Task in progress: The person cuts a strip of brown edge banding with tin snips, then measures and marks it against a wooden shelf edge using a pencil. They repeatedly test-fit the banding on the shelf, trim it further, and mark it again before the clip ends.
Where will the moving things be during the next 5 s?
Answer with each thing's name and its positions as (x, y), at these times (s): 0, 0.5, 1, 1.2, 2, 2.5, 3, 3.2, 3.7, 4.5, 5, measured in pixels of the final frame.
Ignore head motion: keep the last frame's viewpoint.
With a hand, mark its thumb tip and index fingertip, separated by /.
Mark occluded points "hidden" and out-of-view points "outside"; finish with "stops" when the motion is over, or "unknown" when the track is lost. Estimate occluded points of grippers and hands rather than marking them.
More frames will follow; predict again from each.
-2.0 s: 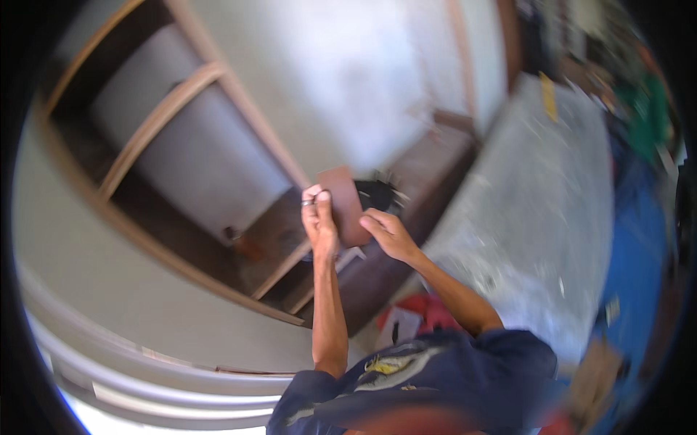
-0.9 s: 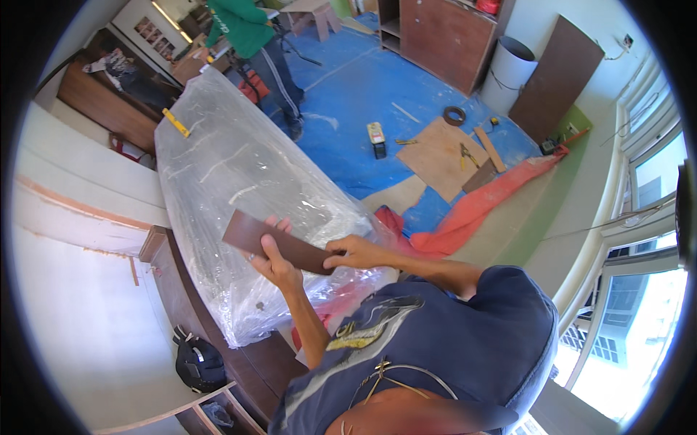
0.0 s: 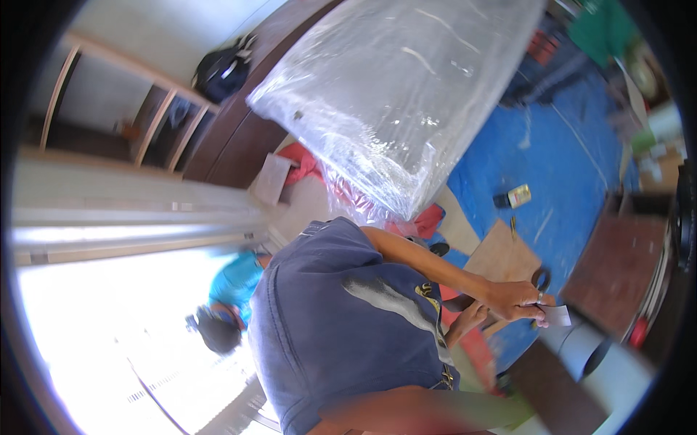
brown edge banding strip: (495, 309) (566, 229) (520, 246) (464, 242) (228, 211) (182, 187) (169, 159) (174, 157) (198, 164) (320, 229) (470, 323)
plastic bottle of amber liquid with black cap: (129, 129) (129, 129) (129, 129) (129, 129) (129, 129) (129, 129) (129, 129) (128, 127) (247, 131) (385, 207) (534, 333)
left hand: (543, 312)/(551, 310) (592, 235)/(598, 226) (535, 275)/(544, 258) (470, 252)/(477, 228) (188, 232)/(197, 222) (178, 189)/(184, 183) (165, 161)/(170, 159) (169, 156)/(174, 155) (193, 162)/(201, 160) (301, 206)/(312, 205) (495, 277)/(488, 284)
right hand: (480, 297)/(473, 294) (520, 268)/(520, 263) (491, 264)/(488, 260) (465, 271)/(464, 266) (260, 181)/(256, 179) (172, 137)/(174, 130) (132, 137)/(131, 130) (132, 135)/(132, 123) (242, 136)/(252, 120) (376, 223)/(377, 207) (514, 340)/(530, 334)

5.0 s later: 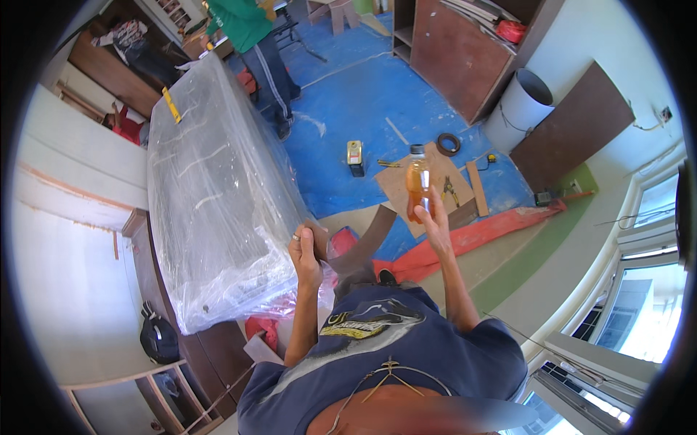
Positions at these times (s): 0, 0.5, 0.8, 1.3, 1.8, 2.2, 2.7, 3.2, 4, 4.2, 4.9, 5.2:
brown edge banding strip: (351, 259) (381, 177) (349, 97) (335, 71) (358, 15) outside outside outside outside stops
plastic bottle of amber liquid with black cap: (418, 183) (469, 158) (420, 65) (426, 38) (381, 7) outside outside outside outside outside outside outside
left hand: (302, 230)/(318, 234) (361, 139)/(364, 155) (323, 74)/(336, 85) (311, 57)/(323, 63) (348, 6)/(357, 12) outside outside outside outside outside outside outside
right hand: (417, 208)/(426, 186) (476, 170)/(478, 164) (433, 73)/(435, 72) (436, 40)/(426, 39) (392, 10)/(383, 10) outside outside outside outside outside outside outside

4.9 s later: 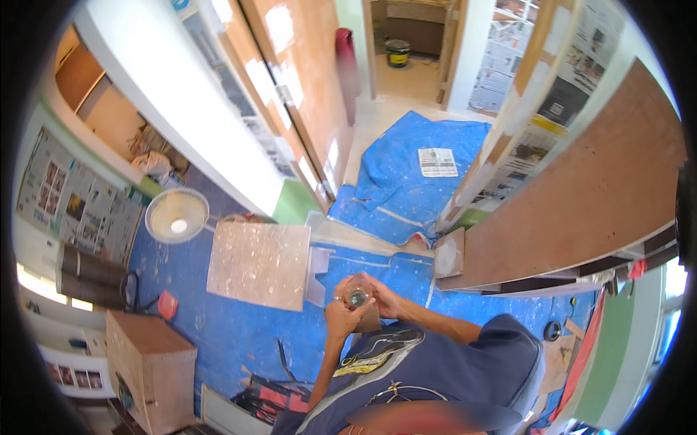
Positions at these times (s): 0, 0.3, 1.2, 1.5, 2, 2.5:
brown edge banding strip: (367, 320) (364, 319) (447, 338) (512, 360) (532, 365) (568, 320)
plastic bottle of amber liquid with black cap: (357, 294) (389, 296) (464, 343) (496, 366) (535, 362) (591, 330)
left hand: (371, 302)/(350, 282) (392, 312)/(392, 281) (433, 315)/(438, 309) (508, 346)/(509, 344) (545, 341)/(543, 348) (572, 290)/(570, 301)
right hand: (365, 273)/(345, 285) (407, 282)/(380, 284) (478, 335)/(461, 334) (512, 364)/(498, 352) (549, 364)/(539, 349) (601, 331)/(593, 320)

